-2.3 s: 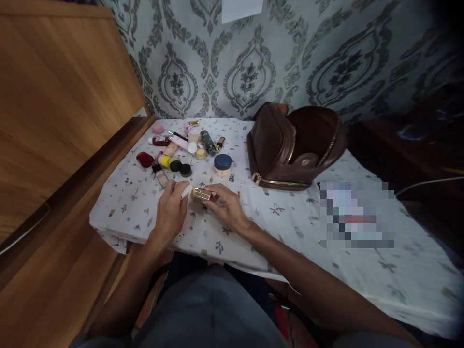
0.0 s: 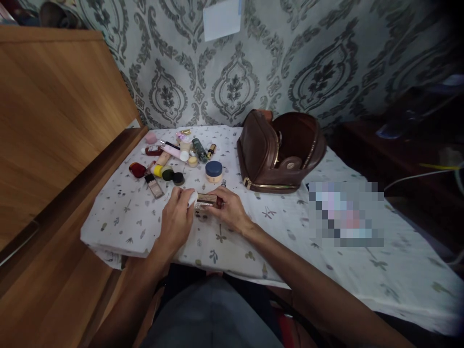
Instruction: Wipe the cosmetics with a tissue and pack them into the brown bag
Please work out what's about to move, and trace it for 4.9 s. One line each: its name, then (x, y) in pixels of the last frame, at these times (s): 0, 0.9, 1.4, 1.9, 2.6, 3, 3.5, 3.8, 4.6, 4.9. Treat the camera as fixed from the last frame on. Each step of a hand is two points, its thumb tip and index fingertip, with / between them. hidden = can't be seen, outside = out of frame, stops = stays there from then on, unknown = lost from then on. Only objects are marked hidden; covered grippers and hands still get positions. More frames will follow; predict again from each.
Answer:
white tissue: (193, 199) (182, 195) (190, 197) (196, 199) (188, 196) (207, 200) (202, 217) (199, 194) (206, 221) (190, 210)
square gold compact with black center: (208, 200) (200, 197) (207, 199) (208, 202) (198, 208) (210, 208) (206, 207) (202, 208) stops
left hand: (191, 200)/(196, 192) (184, 194)/(188, 187) (189, 199)/(192, 189) (194, 202)/(200, 190) (188, 198)/(192, 195) (201, 201)/(209, 201) (199, 217)/(210, 219) (196, 196)/(204, 196) (194, 223)/(208, 219) (187, 212)/(196, 204)
right hand: (205, 206)/(204, 200) (202, 205)/(201, 198) (204, 205)/(202, 195) (203, 205)/(206, 202) (200, 226)/(202, 185) (201, 223)/(208, 177) (200, 225)/(206, 179) (201, 224)/(206, 178) (202, 224)/(203, 182) (200, 226)/(200, 185)

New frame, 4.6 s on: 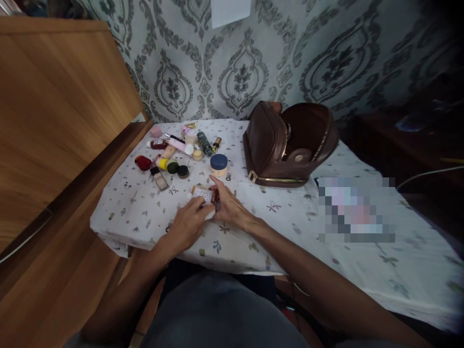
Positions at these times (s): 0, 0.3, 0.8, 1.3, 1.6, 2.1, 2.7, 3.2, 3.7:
white tissue: (210, 213) (195, 201) (210, 211) (180, 186) (183, 188) (195, 188) (195, 208) (194, 218) (190, 193)
square gold compact with black center: (204, 197) (203, 198) (202, 198) (198, 194) (202, 191) (197, 205) (200, 199) (199, 202) (200, 209)
left hand: (199, 214)/(213, 210) (192, 203)/(201, 195) (200, 215)/(212, 205) (185, 186)/(188, 181) (189, 186)/(191, 181) (196, 191)/(202, 183) (194, 209)/(202, 201) (190, 223)/(198, 209) (192, 195)/(195, 188)
right hand: (206, 216)/(208, 174) (205, 217)/(205, 177) (208, 216)/(207, 175) (202, 204)/(203, 179) (211, 183)/(201, 195) (202, 199)/(204, 204) (204, 212)/(202, 195) (203, 201)/(203, 197) (205, 207)/(208, 200)

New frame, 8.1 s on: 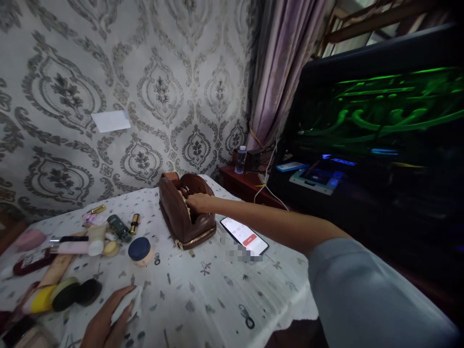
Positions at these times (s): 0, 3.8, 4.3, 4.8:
white tissue: (133, 304) (179, 272) (169, 269) (135, 270)
left hand: (133, 304)/(133, 288) (184, 266)/(184, 267) (177, 267)/(177, 265) (135, 264)/(138, 262)

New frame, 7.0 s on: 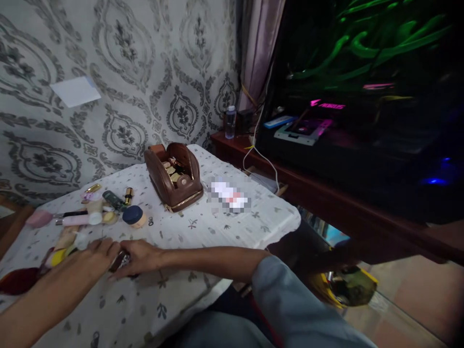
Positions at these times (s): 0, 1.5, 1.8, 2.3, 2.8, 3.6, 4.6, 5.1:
white tissue: hidden (106, 264) (108, 262) (111, 262) (126, 261) (132, 240) (121, 263) (118, 258)
dark red bottle with white cap: (120, 260) (135, 256) (138, 253) (142, 251) (147, 242) (149, 241) (143, 242) (141, 239)
right hand: (104, 287)/(113, 262) (115, 273)/(107, 253) (108, 265)/(103, 249) (114, 245)/(109, 244) (126, 230)/(130, 232) (133, 236)/(135, 232) (130, 245)/(128, 236) (134, 240)/(137, 234)

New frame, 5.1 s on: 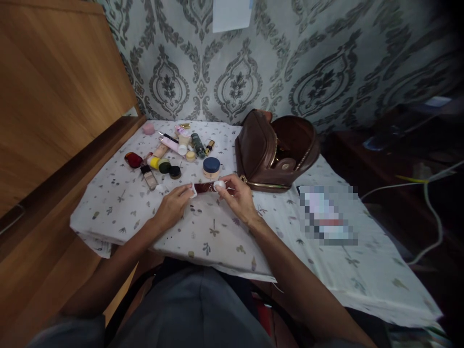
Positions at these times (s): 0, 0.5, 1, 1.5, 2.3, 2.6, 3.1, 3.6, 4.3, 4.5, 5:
white tissue: (192, 190) (214, 185) (212, 186) (203, 188) (216, 186) (196, 190) (214, 183) (196, 184) (206, 186) (240, 175) (279, 176)
dark red bottle with white cap: (205, 188) (214, 192) (214, 188) (214, 185) (214, 186) (214, 186) (219, 185) (214, 181) (231, 172) (293, 144) (313, 139)
left hand: (188, 198)/(196, 196) (207, 199)/(218, 196) (205, 193)/(214, 190) (199, 195)/(208, 193) (205, 201)/(217, 197) (193, 192)/(198, 191) (210, 198)/(218, 198) (198, 175)/(197, 177) (212, 168)/(207, 169) (250, 173)/(251, 168) (274, 182)/(282, 160)
right hand: (216, 187)/(217, 184) (219, 184)/(217, 183) (218, 184)/(217, 180) (221, 182)/(219, 181) (220, 182)/(222, 184) (225, 176)/(228, 183) (225, 176)/(229, 184) (229, 175)/(228, 181) (256, 167)/(248, 164) (326, 132)/(316, 129) (314, 127)/(309, 133)

